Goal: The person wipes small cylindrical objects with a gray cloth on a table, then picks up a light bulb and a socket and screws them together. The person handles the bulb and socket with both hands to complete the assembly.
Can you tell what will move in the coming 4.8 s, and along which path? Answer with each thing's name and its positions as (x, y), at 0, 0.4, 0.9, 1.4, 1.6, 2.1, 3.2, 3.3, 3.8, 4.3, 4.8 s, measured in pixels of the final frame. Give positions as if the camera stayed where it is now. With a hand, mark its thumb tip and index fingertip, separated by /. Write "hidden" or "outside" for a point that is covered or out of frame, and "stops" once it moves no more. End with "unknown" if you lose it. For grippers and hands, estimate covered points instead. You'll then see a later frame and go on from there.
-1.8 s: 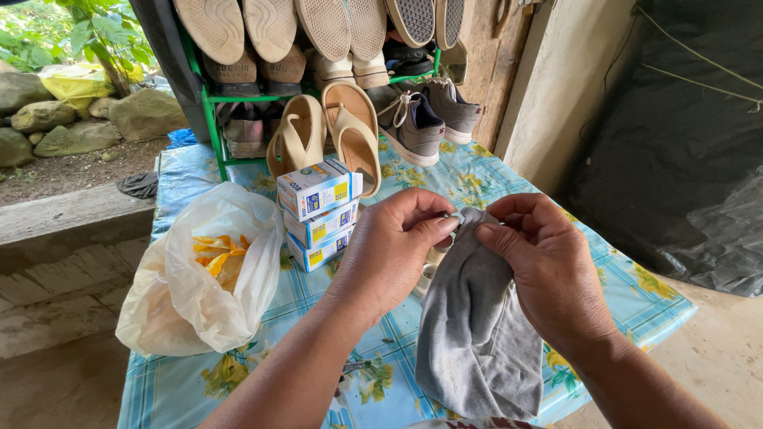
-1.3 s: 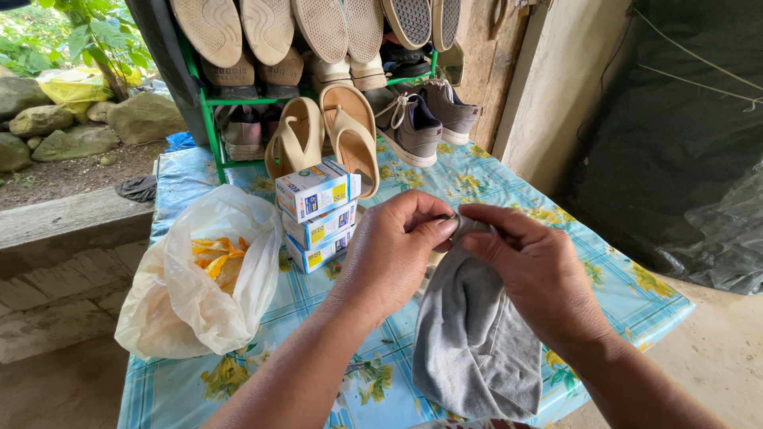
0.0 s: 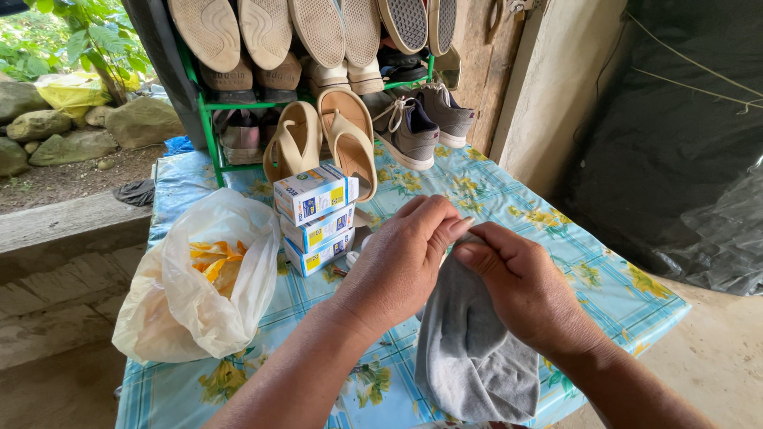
left hand: (459, 223)/(449, 226) (453, 216)/(433, 232) (453, 208)/(427, 245) (451, 212)/(434, 232) (451, 210)/(432, 235) (454, 213)/(428, 252) (471, 222)/(446, 244) (464, 223)/(443, 247) (454, 218)/(443, 233) (463, 227)/(447, 244) (463, 219)/(432, 255)
right hand: (462, 248)/(456, 243) (460, 251)/(457, 253) (463, 250)/(459, 251) (464, 248)/(466, 252) (464, 251)/(461, 250) (466, 252)/(462, 250) (464, 251)/(459, 251) (467, 252)/(460, 256) (468, 243)/(462, 253) (477, 232)/(479, 238) (449, 266)/(452, 252)

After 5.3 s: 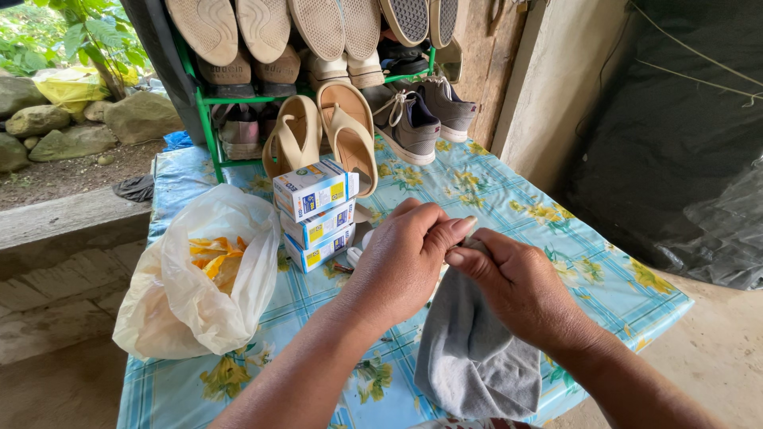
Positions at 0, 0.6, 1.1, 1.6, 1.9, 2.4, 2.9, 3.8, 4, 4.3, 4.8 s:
gray cloth: (476, 338) (475, 337) (475, 337) (480, 327) (480, 329) (482, 326) (483, 332) (483, 334) (477, 341) (463, 356) (461, 369)
small orange battery: hidden (460, 241) (462, 241) (453, 243) (441, 250) hidden hidden (455, 240) (445, 252) (416, 277) (371, 322)
left hand: (464, 223)/(444, 241) (456, 221)/(437, 236) (458, 223)/(437, 239) (440, 243)/(436, 238) (433, 252)/(424, 245) (458, 258)/(448, 254) (460, 238)/(451, 242) (448, 239)/(438, 240) (432, 252)/(424, 248) (403, 279)/(396, 273) (363, 322)/(360, 329)
right hand: (453, 254)/(456, 260) (462, 249)/(468, 260) (467, 255)/(468, 255) (490, 235)/(479, 220) (487, 249)/(469, 215) (477, 241)/(478, 199) (466, 253)/(459, 228) (472, 244)/(463, 231) (459, 260)/(452, 242) (434, 285)/(424, 268) (406, 324)/(393, 306)

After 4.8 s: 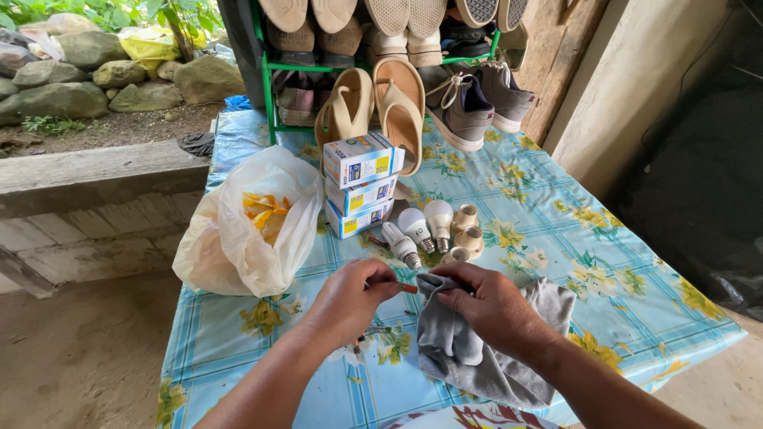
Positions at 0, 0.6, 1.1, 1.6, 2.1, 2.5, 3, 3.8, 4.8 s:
gray cloth: (486, 348) (488, 351) (486, 349) (487, 342) (486, 344) (500, 345) (504, 343) (507, 338) (509, 335)
small orange battery: (405, 287) (357, 338) (339, 347) (343, 350) (343, 350) hidden hidden hidden hidden
small black battery: (464, 291) (464, 291) (464, 291) (464, 291) (464, 291) (464, 291) (464, 291) (464, 291) (471, 272)
left hand: (396, 288)/(392, 295) (351, 328)/(351, 330) (335, 333)/(337, 332) (362, 313)/(358, 301) (396, 302)/(392, 288) (424, 292)/(422, 277) (451, 292)/(453, 280) (452, 299)/(464, 284) (463, 280)/(456, 276)
right hand: (438, 296)/(426, 278) (427, 315)/(413, 299) (429, 307)/(417, 291) (456, 292)/(447, 277) (500, 285)/(491, 275) (528, 288)/(517, 279) (547, 291)/(535, 280) (559, 289)/(546, 279) (557, 281)/(542, 272)

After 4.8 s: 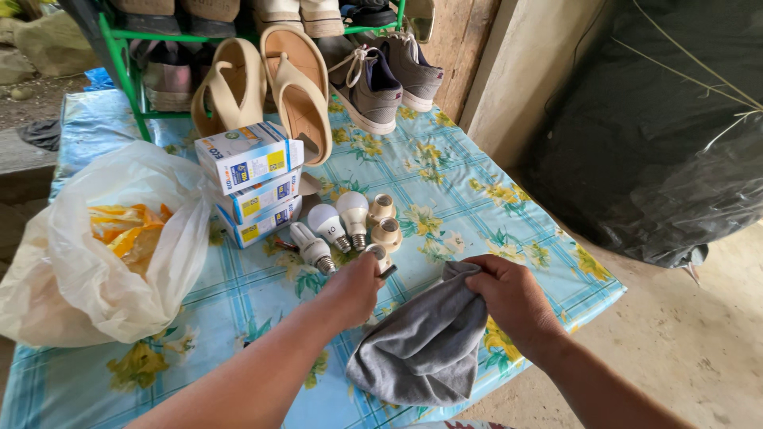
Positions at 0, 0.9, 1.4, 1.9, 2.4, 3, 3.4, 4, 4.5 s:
gray cloth: (426, 342) (426, 333) (406, 339) (409, 350) (410, 343) (410, 346) (409, 347) (404, 354) (401, 359)
small black battery: (387, 273) (415, 244) (391, 235) hidden hidden hidden hidden hidden hidden
left hand: (378, 283)/(372, 278) (403, 242)/(407, 232) (395, 241)/(398, 230) (395, 256)/(400, 243) (393, 252)/(394, 238) (398, 229)/(381, 239) (392, 213)/(372, 246) (396, 197)/(376, 232) (400, 201)/(372, 233)
right hand: (470, 278)/(456, 269) (471, 241)/(450, 230) (437, 259)/(409, 233) (414, 258)/(399, 253) (428, 236)/(406, 236) (423, 231)/(405, 228) (411, 239)/(399, 227) (396, 241)/(394, 251) (389, 258)/(388, 245)

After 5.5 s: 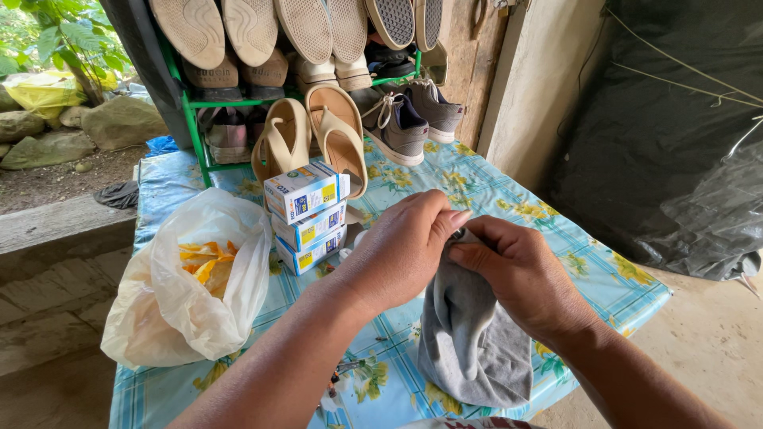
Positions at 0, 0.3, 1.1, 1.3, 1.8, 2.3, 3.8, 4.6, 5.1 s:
small black battery: hidden hidden hidden hidden hidden hidden (445, 234) (458, 247) hidden
left hand: (465, 212)/(441, 225) (463, 216)/(442, 227) (457, 222)/(437, 232) (458, 221)/(440, 230) (457, 218)/(449, 225) (457, 209)/(455, 220) (441, 244)/(445, 233) (457, 258)/(458, 247) (454, 221)/(440, 233)
right hand: (455, 250)/(447, 252) (459, 242)/(449, 252) (454, 239)/(454, 261) (450, 244)/(447, 260) (460, 237)/(449, 259) (451, 245)/(440, 248) (480, 218)/(469, 214) (482, 219)/(480, 217) (463, 245)/(456, 226)

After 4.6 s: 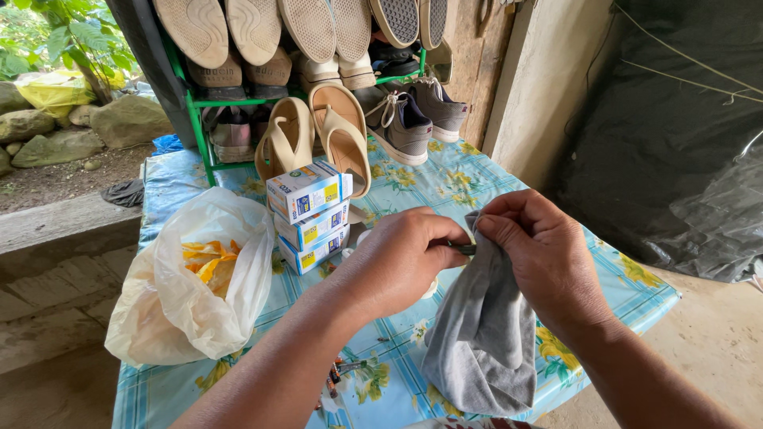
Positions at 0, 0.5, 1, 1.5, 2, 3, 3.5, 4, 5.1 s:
left hand: (460, 259)/(461, 248) (456, 222)/(442, 234) (460, 220)/(440, 231) (460, 219)/(445, 244) (449, 212)/(435, 254) (465, 213)/(443, 236) (460, 203)/(441, 237) (451, 205)/(456, 240) (462, 210)/(441, 228)
right hand: (485, 219)/(483, 217) (465, 246)/(459, 227) (477, 235)/(470, 223) (473, 226)/(462, 224) (464, 249)/(458, 232) (482, 221)/(462, 231) (473, 229)/(456, 236) stops

